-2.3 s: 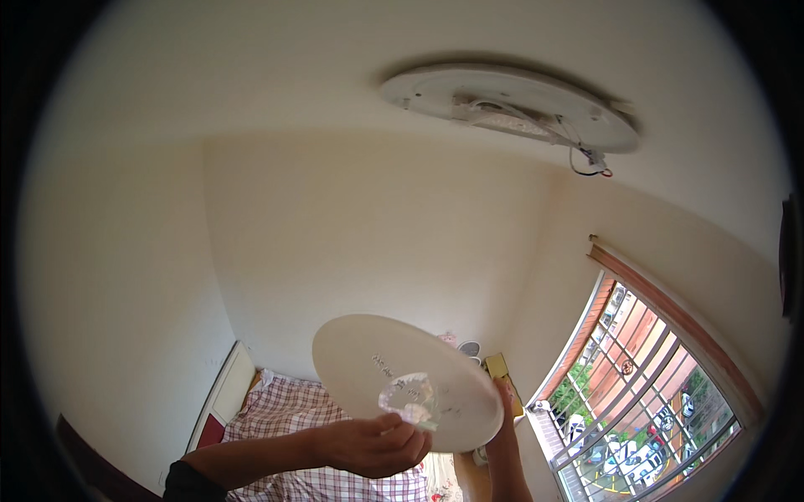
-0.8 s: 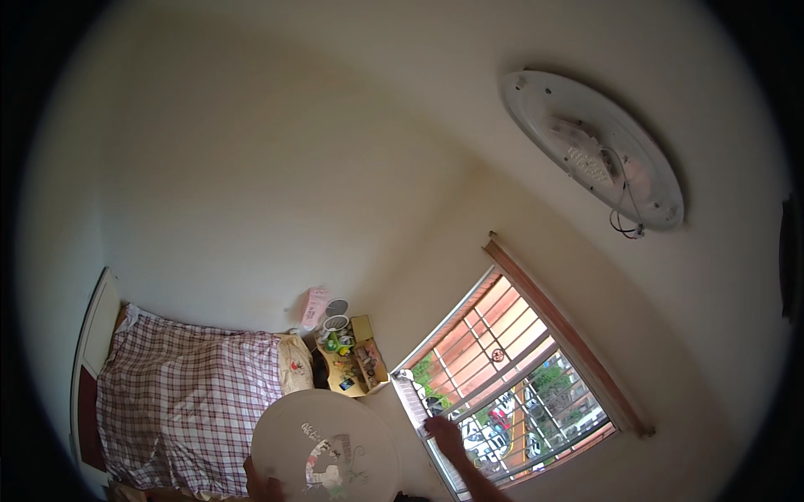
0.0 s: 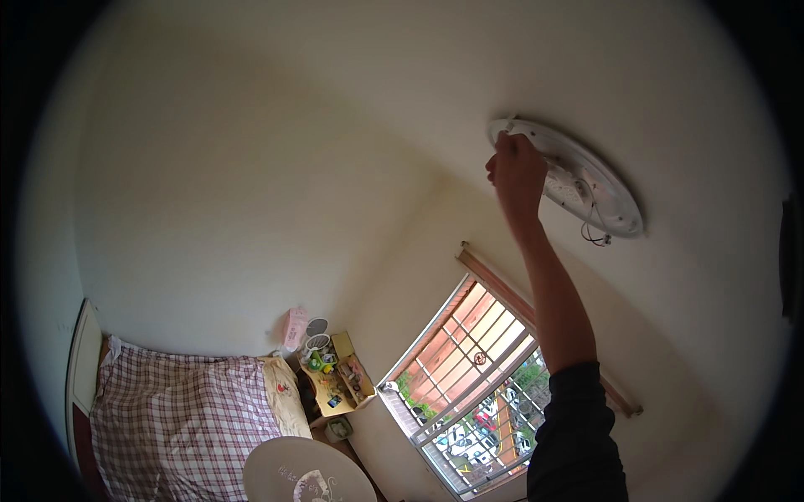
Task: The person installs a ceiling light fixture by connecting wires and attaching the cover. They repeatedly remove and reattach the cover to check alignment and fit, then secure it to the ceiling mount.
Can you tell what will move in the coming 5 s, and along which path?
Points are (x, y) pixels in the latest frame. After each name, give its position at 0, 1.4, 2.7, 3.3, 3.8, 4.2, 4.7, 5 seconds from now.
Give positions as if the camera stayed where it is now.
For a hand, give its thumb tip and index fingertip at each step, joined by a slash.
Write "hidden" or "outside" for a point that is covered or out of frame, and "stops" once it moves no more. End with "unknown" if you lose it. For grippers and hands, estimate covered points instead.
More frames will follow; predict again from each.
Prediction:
round white lamp cover: (308, 477) (295, 469) (355, 447) (505, 294) (552, 220) (551, 192) (553, 184) (550, 184)
left hand: outside/(250, 497) (257, 500)/(232, 486) (272, 481)/(264, 458) (402, 304)/(396, 249) (511, 207)/(529, 167) (523, 173)/(543, 137) (537, 157)/(566, 127) (534, 159)/(558, 124)
right hand: (498, 133)/(498, 138) (470, 140)/(464, 127) (418, 432)/(421, 387) (567, 310)/(564, 295) (577, 256)/(569, 245) (565, 235)/(557, 224) (563, 226)/(560, 211) (562, 222)/(558, 208)

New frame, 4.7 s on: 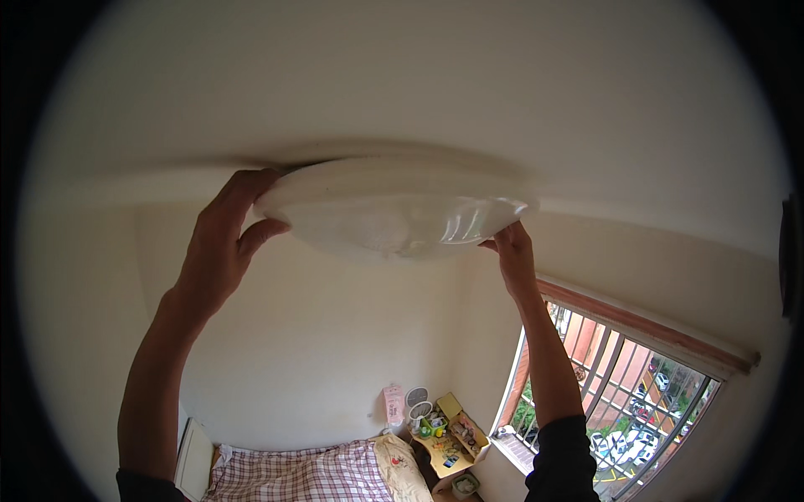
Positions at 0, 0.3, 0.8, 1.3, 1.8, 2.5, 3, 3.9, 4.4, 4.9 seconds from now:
round white lamp cover: (393, 207) (394, 208) (390, 215) (397, 215) (412, 225) (422, 221) (436, 216) (418, 211) (403, 208) (411, 202)
left hand: (279, 227)/(276, 183) (283, 229)/(278, 184) (277, 228)/(274, 186) (285, 230)/(285, 184) (311, 249)/(312, 207) (368, 244)/(382, 192) (408, 241)/(432, 187) (392, 225)/(405, 181) (393, 215)/(377, 169) (415, 219)/(383, 165)
right hand: (498, 224)/(490, 208) (495, 221)/(487, 206) (477, 226)/(468, 220) (491, 228)/(483, 222) (529, 216)/(522, 198) (517, 216)/(499, 202) (497, 216)/(481, 206) (482, 215)/(474, 202) (480, 215)/(473, 201) (482, 224)/(495, 207)

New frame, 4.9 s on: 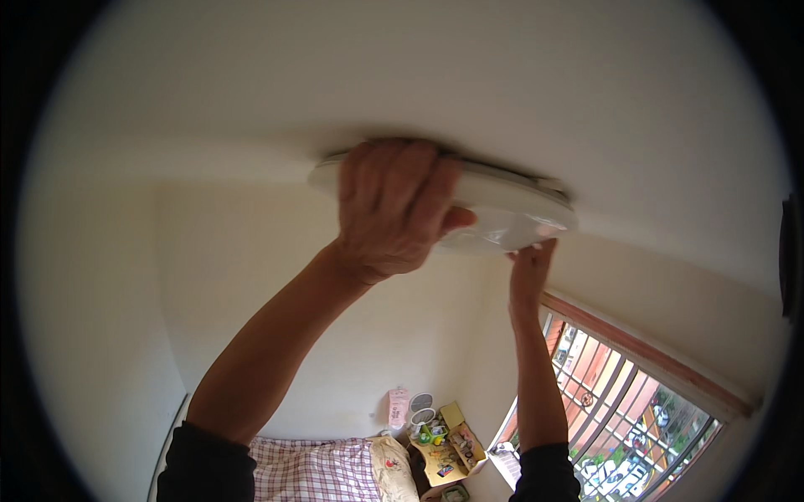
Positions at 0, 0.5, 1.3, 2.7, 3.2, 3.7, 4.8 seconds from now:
round white lamp cover: (462, 205) (397, 189) (494, 213) (413, 173) (420, 185) (422, 195) (435, 198)
left hand: (481, 221)/(450, 159) (507, 216)/(485, 169) (470, 245)/(484, 172) (370, 236)/(345, 148) (302, 149)/(341, 180) (298, 153)/(338, 185) (312, 150)/(343, 178)
right hand: (526, 236)/(539, 221) (420, 357)/(426, 350) (381, 256)/(378, 226) (484, 210)/(479, 184) (482, 210)/(476, 187) (495, 222)/(499, 210) (533, 218)/(538, 202)

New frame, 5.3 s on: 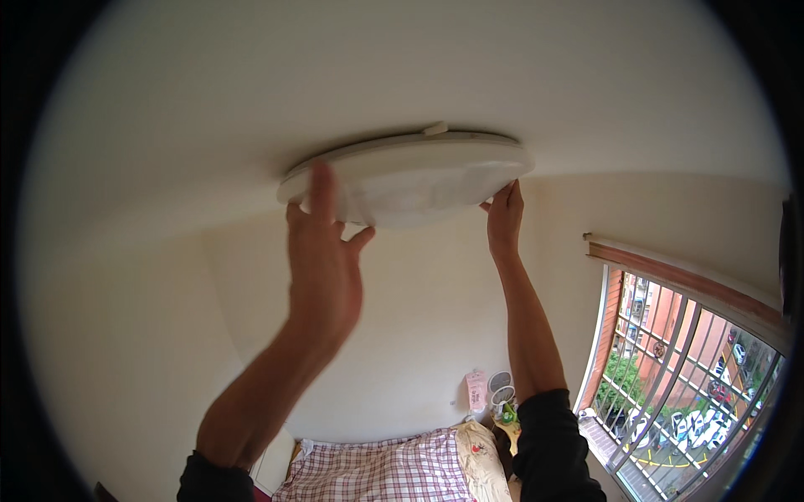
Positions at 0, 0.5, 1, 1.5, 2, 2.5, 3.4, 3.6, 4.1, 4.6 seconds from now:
left hand: (321, 167)/(323, 182) (305, 200)/(310, 208) (306, 184)/(338, 195) (310, 190)/(339, 195) unknown
right hand: (508, 176)/(492, 169) (506, 179)/(488, 175) (497, 178)/(482, 174) (536, 196)/(529, 170) (472, 169)/(468, 129) (467, 176)/(475, 133) (526, 182)/(535, 175) (525, 186)/(535, 177) (534, 190)/(540, 181) (540, 181)/(529, 181)

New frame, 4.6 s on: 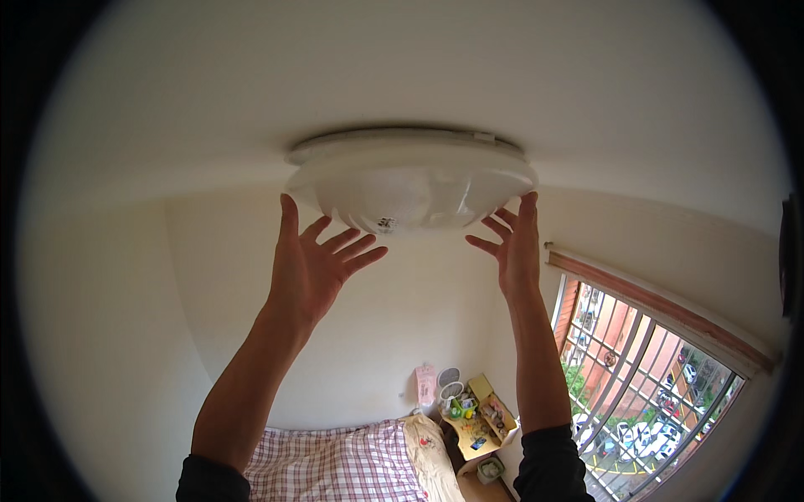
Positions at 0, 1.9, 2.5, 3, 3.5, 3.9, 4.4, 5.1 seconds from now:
round white lamp cover: (411, 191) (376, 489) outside outside outside outside outside outside
left hand: (287, 194)/(337, 218) outside outside unknown
right hand: (533, 195)/(516, 191) (544, 222)/(529, 218) (518, 166)/(498, 170) (518, 147)/(491, 147) (526, 138)/(506, 149) (531, 137)/(513, 144) (531, 141)/(519, 145) (534, 156)/(507, 156)

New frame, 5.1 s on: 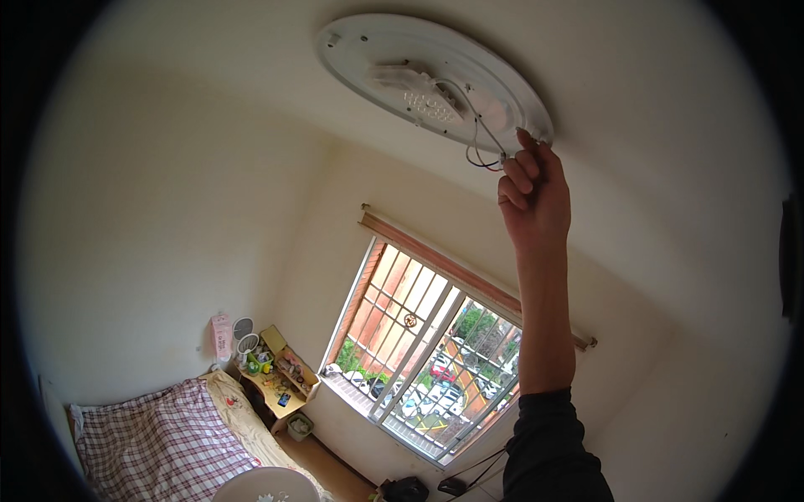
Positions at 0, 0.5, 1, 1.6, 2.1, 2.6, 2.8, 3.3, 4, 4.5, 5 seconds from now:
round white lamp cover: (266, 489) (263, 493) outside outside outside outside outside outside (275, 489) (283, 485) (269, 484)
right hand: (542, 148)/(523, 136) (544, 143)/(530, 139) (383, 111)/(358, 120) (329, 46)/(329, 57) (326, 98)/(318, 109) (399, 144)/(396, 138) (400, 153)/(393, 155) (412, 187)/(413, 196) (323, 475)/(324, 491) (385, 315)/(389, 321) (434, 154)/(435, 162)

